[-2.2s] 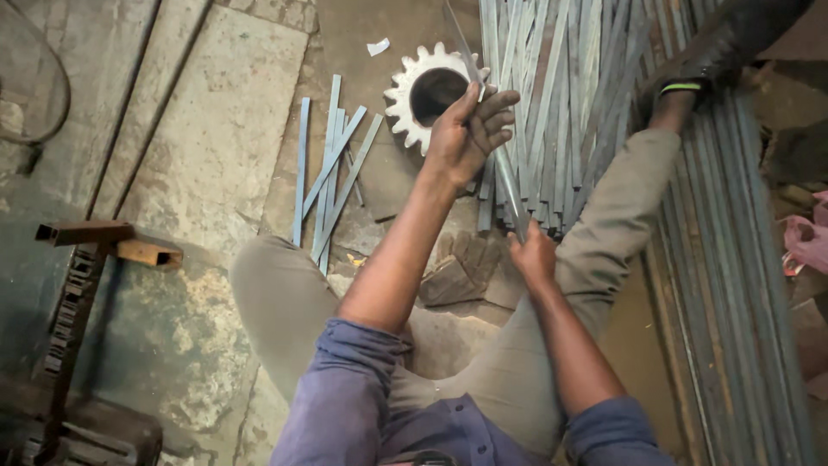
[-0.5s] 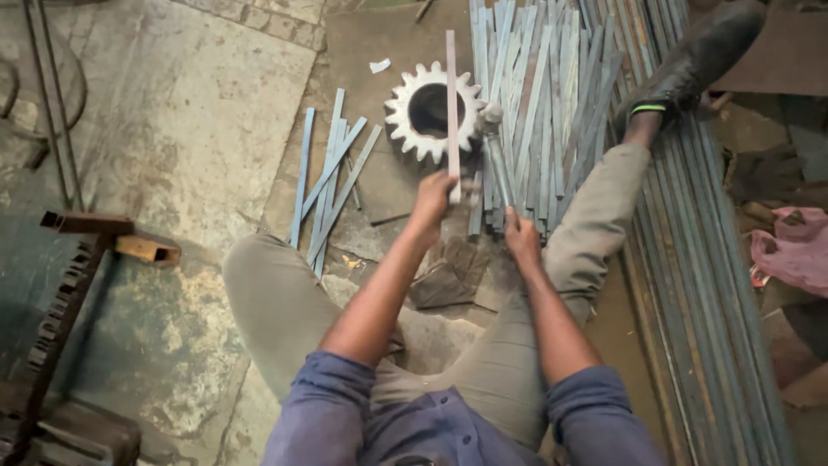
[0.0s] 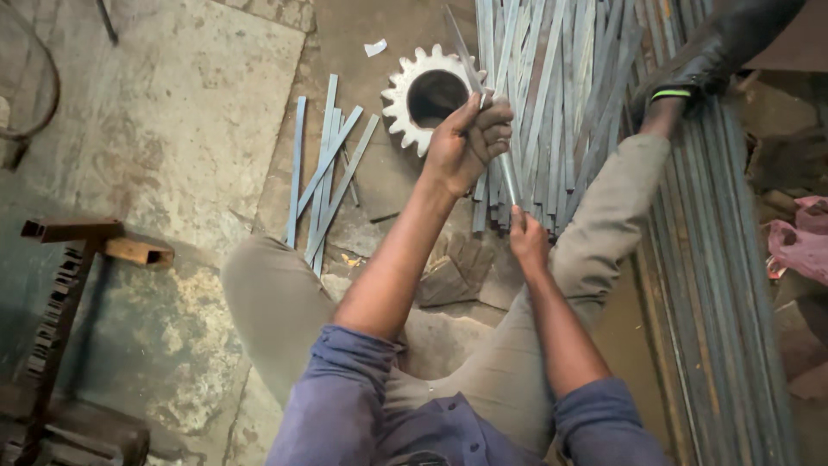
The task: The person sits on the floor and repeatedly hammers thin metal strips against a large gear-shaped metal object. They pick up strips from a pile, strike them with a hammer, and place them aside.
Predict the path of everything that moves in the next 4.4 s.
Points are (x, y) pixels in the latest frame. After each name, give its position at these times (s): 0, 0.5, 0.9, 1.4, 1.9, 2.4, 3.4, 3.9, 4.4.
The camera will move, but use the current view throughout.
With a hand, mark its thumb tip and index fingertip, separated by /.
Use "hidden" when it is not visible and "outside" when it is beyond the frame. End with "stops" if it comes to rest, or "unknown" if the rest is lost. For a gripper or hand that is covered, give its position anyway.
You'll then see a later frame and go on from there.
metal-handled hammer: (507, 168) (511, 171) (544, 134) (493, 104) (487, 178) (451, 251) (465, 244) (456, 246) (462, 238)
thin flat metal strip: (466, 58) (460, 63) (448, 111) (440, 159) (441, 163) (454, 148) hidden hidden hidden
small bunch of metal strips: (327, 172) (327, 172) (327, 172) (327, 172) (327, 172) (327, 172) (326, 150) (316, 166) (339, 151)
left hand: (469, 99)/(491, 102) (458, 96)/(491, 102) (431, 213)/(426, 218) (422, 256)/(420, 262) (431, 237)/(415, 247) (446, 219)/(436, 228) (338, 191)/(294, 171) (311, 210)/(300, 203) (342, 195)/(327, 187)
right hand: (516, 208)/(516, 220) (519, 207)/(519, 229) (548, 208)/(534, 220) (493, 152)/(504, 158) (470, 234)/(484, 234) (443, 277)/(449, 283) (493, 274)/(494, 261) (512, 250)/(514, 244) (495, 260)/(494, 252)

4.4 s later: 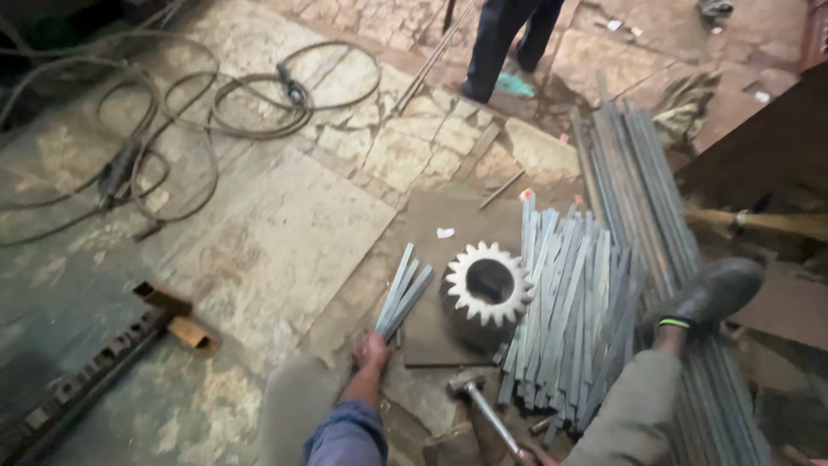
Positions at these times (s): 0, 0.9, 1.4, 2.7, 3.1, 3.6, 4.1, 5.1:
metal-handled hammer: (490, 416) (490, 420) (491, 425) (493, 442) (483, 448) (563, 362) (537, 310) (580, 290)
thin flat metal strip: hidden hidden (443, 224) (520, 330) (493, 300) (490, 297) (490, 327) (487, 341)
small bunch of metal strips: (397, 304) (386, 290) (388, 317) stops
left hand: (385, 343)/(373, 331) (381, 315)/(374, 308) (428, 285)/(424, 275) (517, 347)/(531, 363) (487, 353)/(490, 367) (461, 355)/(459, 368) (463, 382)/(461, 395) (455, 406)/(451, 420)
right hand: (521, 449)/(520, 440) (524, 464)/(519, 456) (519, 463)/(512, 455) (506, 456)/(502, 444) (485, 434)/(478, 431) (557, 430)/(575, 394) (543, 350)/(551, 343) (570, 335)/(566, 333)

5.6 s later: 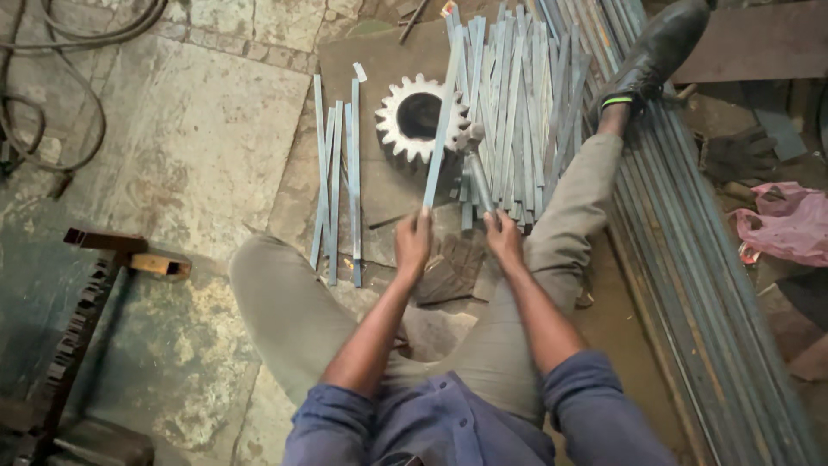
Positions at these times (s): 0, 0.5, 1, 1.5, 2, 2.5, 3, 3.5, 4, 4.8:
metal-handled hammer: (480, 175) (545, 138) (474, 59) (484, 157) (480, 164) (488, 147) (468, 98) (471, 111) (468, 157) (480, 165)
thin flat metal strip: (444, 119) (431, 153) (423, 165) (437, 178) (450, 124) (427, 156) (429, 170) (430, 176) (429, 167) (446, 127)
left hand: (426, 212)/(429, 225) (419, 217)/(420, 232) (410, 237)/(414, 261) (432, 232)/(447, 231) (451, 152)/(468, 162) (416, 238)/(430, 261) (414, 245)/(423, 272) (413, 244)/(423, 266) (430, 241)/(432, 249) (446, 155)/(477, 163)
right hand: (487, 210)/(494, 209) (541, 187)/(531, 185) (478, 103)/(477, 101) (491, 201)/(500, 189) (485, 216)/(480, 225) (496, 199)/(488, 217) (481, 150)/(479, 171) (480, 144)/(488, 165) (480, 189)/(482, 200) (483, 218)/(482, 211)

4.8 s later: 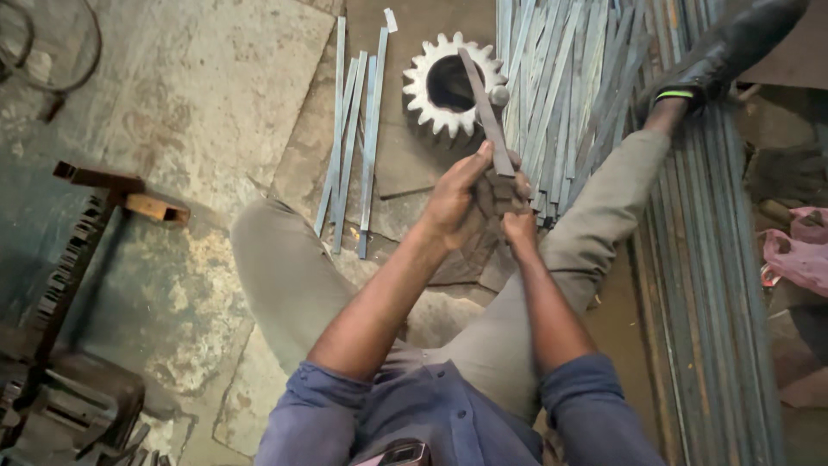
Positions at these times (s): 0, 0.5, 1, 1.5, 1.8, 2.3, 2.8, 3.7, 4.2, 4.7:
metal-handled hammer: (506, 149) (571, 122) (491, 110) (527, 62) (502, 125) (499, 144) (510, 147) (511, 97) (502, 84) outside
thin flat metal strip: (485, 113) (462, 82) (463, 85) (452, 127) (449, 135) (479, 140) (497, 109) (472, 81) (456, 125) (452, 143)
left hand: (482, 145)/(515, 158) (441, 163)/(441, 186) (441, 165)/(443, 191) (430, 207)/(432, 233) (431, 216)/(432, 237) (472, 181)/(498, 186) (489, 133)/(517, 152) (450, 156)/(448, 182) (437, 194)/(437, 220) (432, 221)/(425, 233)
right hand: (502, 206)/(501, 198) (557, 191)/(536, 196) (503, 156)/(511, 166) (525, 130)/(513, 137) (509, 169)/(512, 184) (506, 195)/(507, 199) (507, 199)/(507, 210) (525, 154)/(523, 168) (521, 132)/(518, 145) (582, 60)/(562, 58)

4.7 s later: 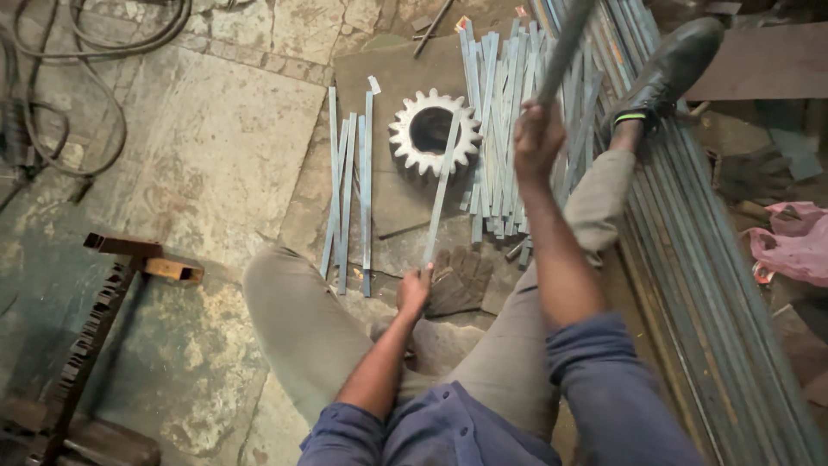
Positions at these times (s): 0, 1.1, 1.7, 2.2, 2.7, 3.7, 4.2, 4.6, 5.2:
metal-handled hammer: (564, 54) (522, 152) (458, 135) (477, 178) (479, 182) (479, 156) (480, 189) (485, 197) (489, 196)
thin flat metal strip: (441, 192) (435, 166) (426, 182) (446, 166) (453, 142) (444, 157) (435, 149) (446, 99) (441, 77)
left hand: (429, 264)/(423, 277) (420, 228)/(423, 242) (413, 258)/(419, 276) (442, 202)/(472, 204) (450, 160)/(483, 166) (430, 223)/(428, 232) (435, 204)/(442, 210) (446, 128)/(464, 130) (443, 100)/(477, 93)
right hand: (538, 114)/(524, 113) (514, 217)/(513, 221) (473, 174)/(480, 178) (487, 237)/(489, 226) (486, 229)/(494, 229) (490, 210)/(504, 210) (497, 242)/(509, 235) (495, 244)/(510, 233) (488, 239)/(498, 237)

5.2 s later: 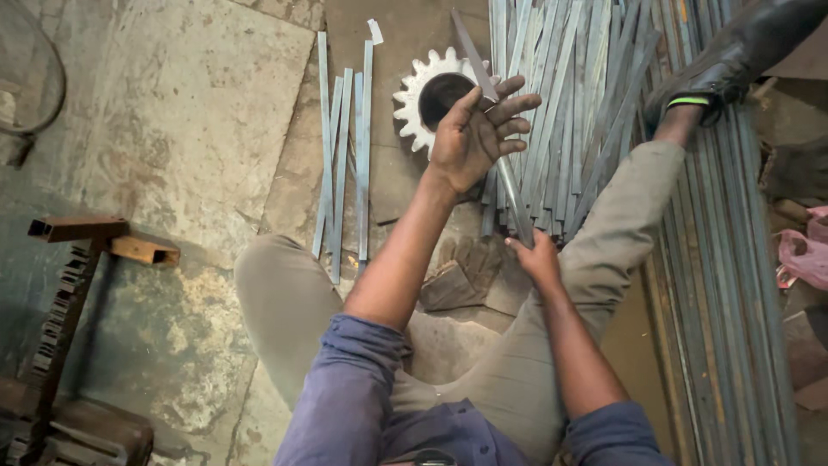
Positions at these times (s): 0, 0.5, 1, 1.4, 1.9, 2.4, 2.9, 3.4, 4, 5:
metal-handled hammer: (511, 188) (542, 166) (511, 139) (539, 117) (583, 92) (564, 94) (523, 144) (467, 271) (458, 270) (456, 267)
thin flat metal strip: (474, 58) (480, 95) (464, 150) (463, 171) (464, 181) (460, 193) (457, 202) (525, 116) hidden hidden
thin flat metal strip: (366, 150) (366, 150) (366, 150) (366, 150) (366, 150) (366, 150) (366, 150) (366, 150) (366, 150) (390, 145)
left hand: (474, 90)/(519, 82) (460, 188)/(457, 196) (445, 230)/(441, 231) (434, 265)/(431, 269) (431, 275)/(428, 272) (428, 285)/(425, 282) (427, 295)/(422, 288) (495, 213)/(477, 203) (377, 227)/(360, 221) (405, 220)/(403, 212)
right hand: (507, 239)/(518, 235) (535, 232)/(531, 241) (530, 193)/(531, 211) (546, 175)/(538, 189) (577, 170)/(555, 181) (565, 173)/(552, 192) (522, 195)/(521, 220) (460, 283)/(463, 299) (464, 313)/(468, 291) (471, 293)/(472, 282)

